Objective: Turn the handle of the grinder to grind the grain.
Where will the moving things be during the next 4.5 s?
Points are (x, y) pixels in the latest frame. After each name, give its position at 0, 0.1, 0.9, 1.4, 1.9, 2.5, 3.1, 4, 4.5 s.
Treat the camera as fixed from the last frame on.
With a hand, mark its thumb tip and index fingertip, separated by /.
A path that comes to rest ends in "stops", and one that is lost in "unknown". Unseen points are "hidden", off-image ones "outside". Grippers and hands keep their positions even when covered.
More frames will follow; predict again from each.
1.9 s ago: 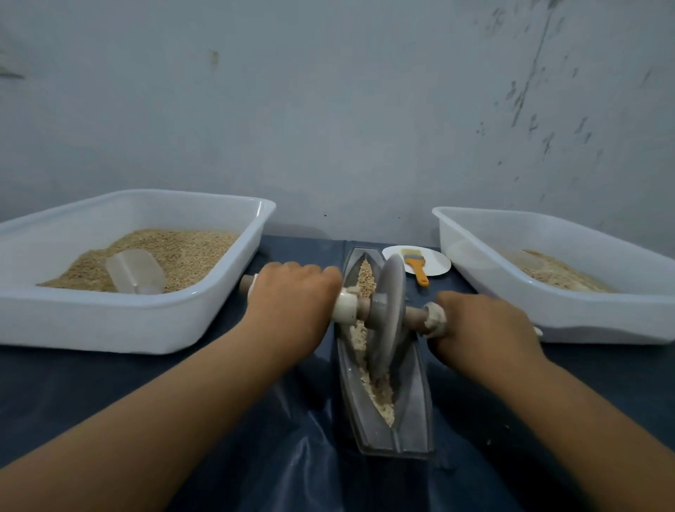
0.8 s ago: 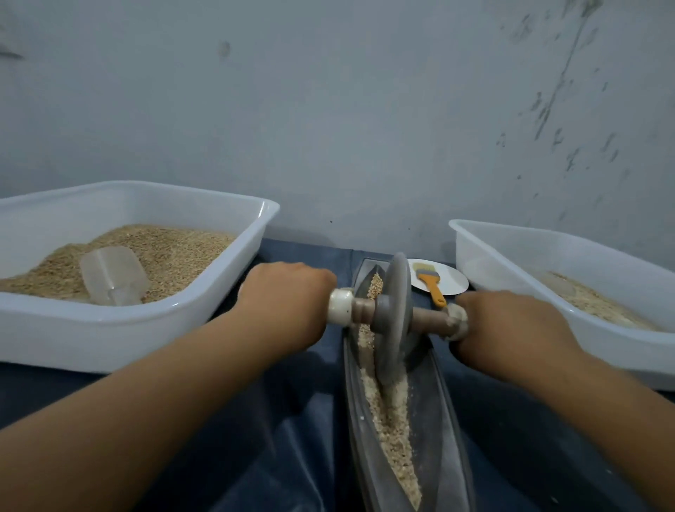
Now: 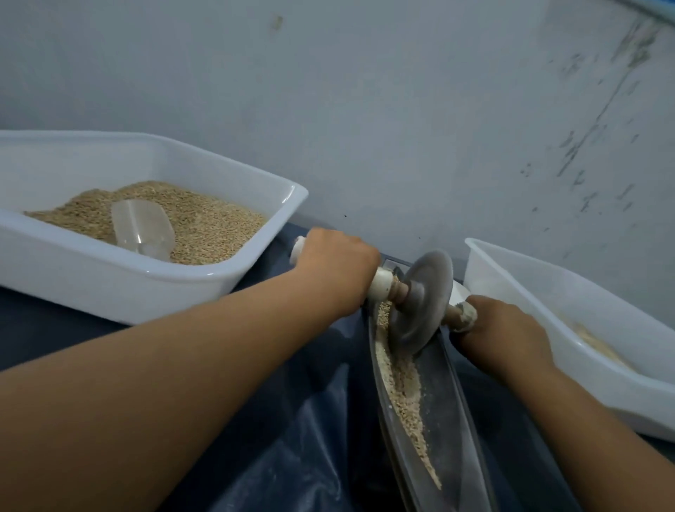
metal grinding wheel with axle handles: (423, 301) (427, 313) (426, 340) (415, 321) (406, 317) (416, 336) (421, 359) (412, 325) (425, 349)
left hand: (353, 284)/(364, 269) (345, 291)/(357, 276) (336, 310)/(341, 305) (335, 294)/(340, 290) (326, 310)/(335, 302) (329, 313)/(336, 307) (324, 335)/(333, 326) (336, 302)/(345, 300) (337, 318)/(346, 316)
right hand: (456, 322)/(463, 326) (463, 338)/(468, 342) (477, 366)/(490, 367) (463, 344)/(481, 346) (462, 346)/(473, 342) (477, 385)/(487, 377) (498, 406)/(501, 390) (470, 353)/(483, 354) (483, 388)/(502, 389)

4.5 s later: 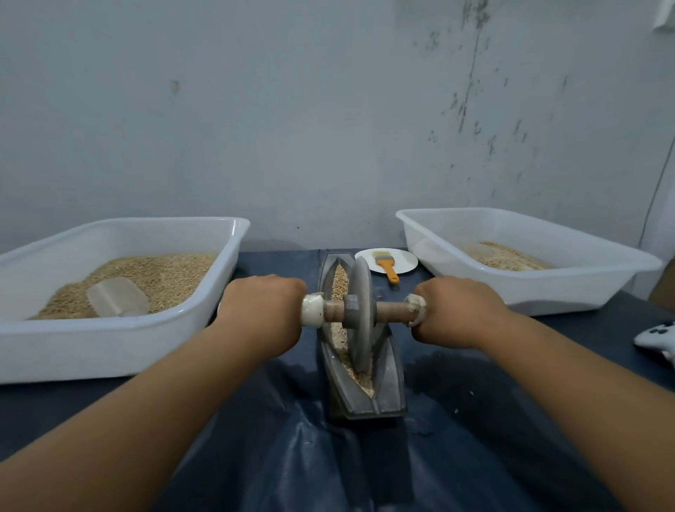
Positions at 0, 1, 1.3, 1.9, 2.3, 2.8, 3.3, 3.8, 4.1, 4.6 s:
metal grinding wheel with axle handles: (361, 311) (353, 302) (363, 302) (351, 275) (346, 293) (350, 304) (349, 303) (350, 298) (362, 311) (356, 316)
left hand: (290, 313)/(293, 309) (286, 305)/(286, 305) (298, 301)/(302, 293) (294, 279)/(301, 273) (287, 302)/(289, 299) (289, 310)/(286, 308) (288, 312)/(289, 305) (292, 306)/(295, 300) (296, 307)/(296, 302) (289, 318)/(285, 317)
right hand: (414, 323)/(425, 318) (406, 304)/(419, 302) (406, 318)/(415, 313) (398, 281)/(404, 280) (403, 296)/(412, 292) (410, 303)/(422, 299) (404, 301)/(414, 297) (400, 296)/(409, 293) (415, 324)/(423, 321) (416, 321)/(429, 316)

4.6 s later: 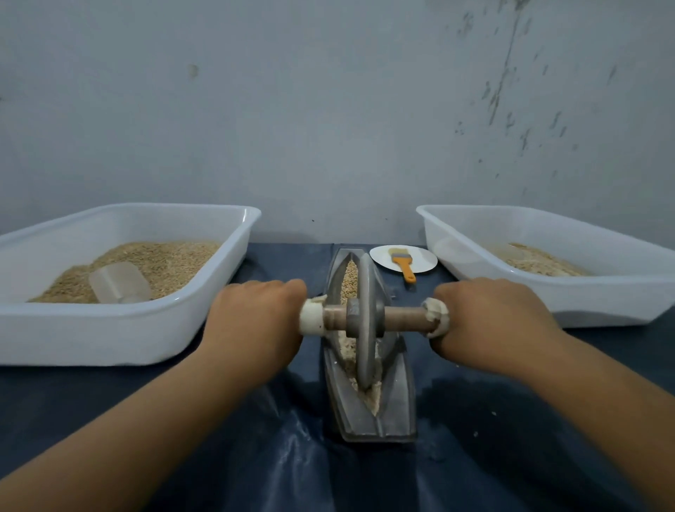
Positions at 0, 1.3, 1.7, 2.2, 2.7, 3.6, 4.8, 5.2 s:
metal grinding wheel with axle handles: (365, 318) (364, 304) (371, 320) (359, 316) (362, 318) (357, 296) (369, 312) (359, 305)
left hand: (292, 315)/(287, 314) (300, 299)/(297, 301) (281, 326)/(286, 319) (279, 330)/(279, 324) (293, 329)/(288, 322) (300, 297)/(298, 294) (299, 305)/(295, 305) (299, 300)/(295, 301)
right hand: (434, 327)/(448, 323) (422, 308)/(436, 310) (433, 332)/(448, 331) (431, 316)/(447, 315) (427, 312)/(446, 312) (411, 287)/(413, 283) (426, 319)/(440, 314) (415, 297)/(426, 294)

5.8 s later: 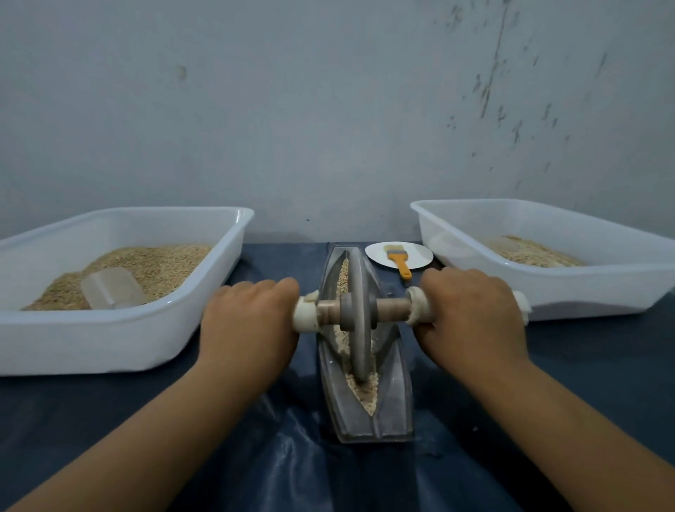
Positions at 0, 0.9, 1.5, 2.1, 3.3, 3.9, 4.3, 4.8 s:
metal grinding wheel with axle handles: (359, 310) (356, 292) (363, 295) (351, 299) (359, 298) (356, 280) (357, 278) (364, 274)
left hand: (289, 317)/(284, 316) (301, 288)/(297, 289) (301, 286)/(299, 287) (294, 302)/(289, 302) (296, 295)/(292, 296) (303, 279)/(301, 274) (302, 280)/(301, 273) (307, 277)/(309, 266)
right hand: (419, 317)/(433, 304) (407, 294)/(417, 279) (409, 310)/(422, 290) (401, 307)/(410, 273) (418, 298)/(419, 295) (398, 284)/(405, 282) stops

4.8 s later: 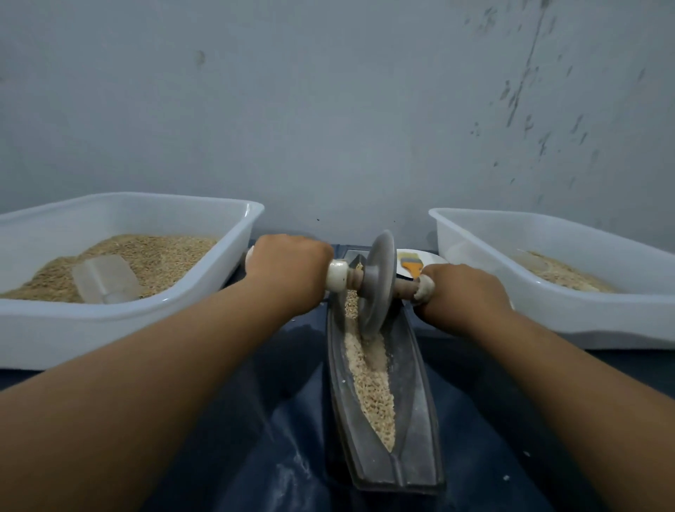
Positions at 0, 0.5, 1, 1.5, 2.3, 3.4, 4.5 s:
metal grinding wheel with axle handles: (379, 282) (374, 280) (375, 299) (382, 317) (367, 274) (374, 277) (372, 297)
left hand: (317, 280)/(320, 269) (312, 278)/(313, 269) (312, 291)/(311, 284) (309, 311)/(313, 300) (304, 275)/(306, 272) (314, 277)/(316, 268) (301, 292)/(299, 293)
right hand: (417, 295)/(424, 293) (410, 289)/(426, 293) (428, 312)/(437, 311) (438, 334)/(454, 332) (421, 287)/(428, 281) (418, 292)/(424, 288) (425, 310)/(437, 307)

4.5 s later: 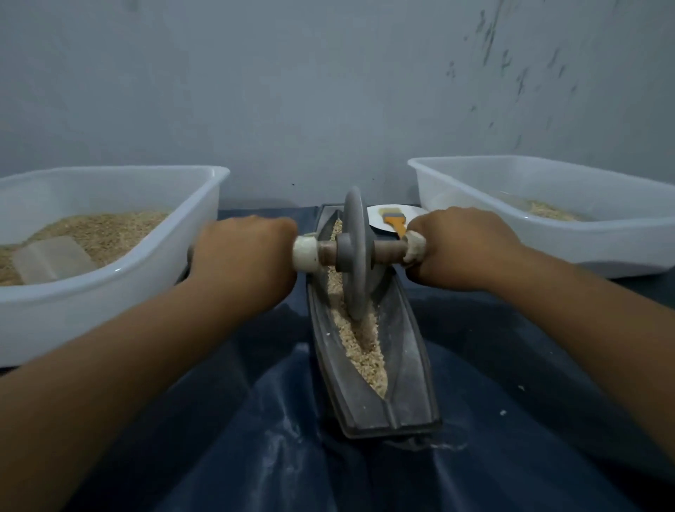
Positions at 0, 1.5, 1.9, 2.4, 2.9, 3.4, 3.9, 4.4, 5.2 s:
metal grinding wheel with axle handles: (354, 252) (359, 231) (359, 245) (361, 253) (354, 257) (354, 258) (354, 249) (350, 231) (370, 272)
left hand: (278, 255)/(276, 256) (298, 230)/(296, 219) (285, 246)/(283, 242) (281, 252)/(278, 249) (281, 265)/(274, 259) (288, 263)/(278, 256) (292, 254)/(286, 245) (291, 235)/(288, 225) (292, 266)/(295, 252)
right hand: (411, 260)/(424, 256) (398, 252)/(411, 245) (405, 262)/(401, 258) (411, 268)/(424, 267) (410, 273)/(400, 269) (413, 278)/(425, 266) (408, 268)/(415, 259) (398, 238)/(394, 231) (430, 309)/(433, 294)

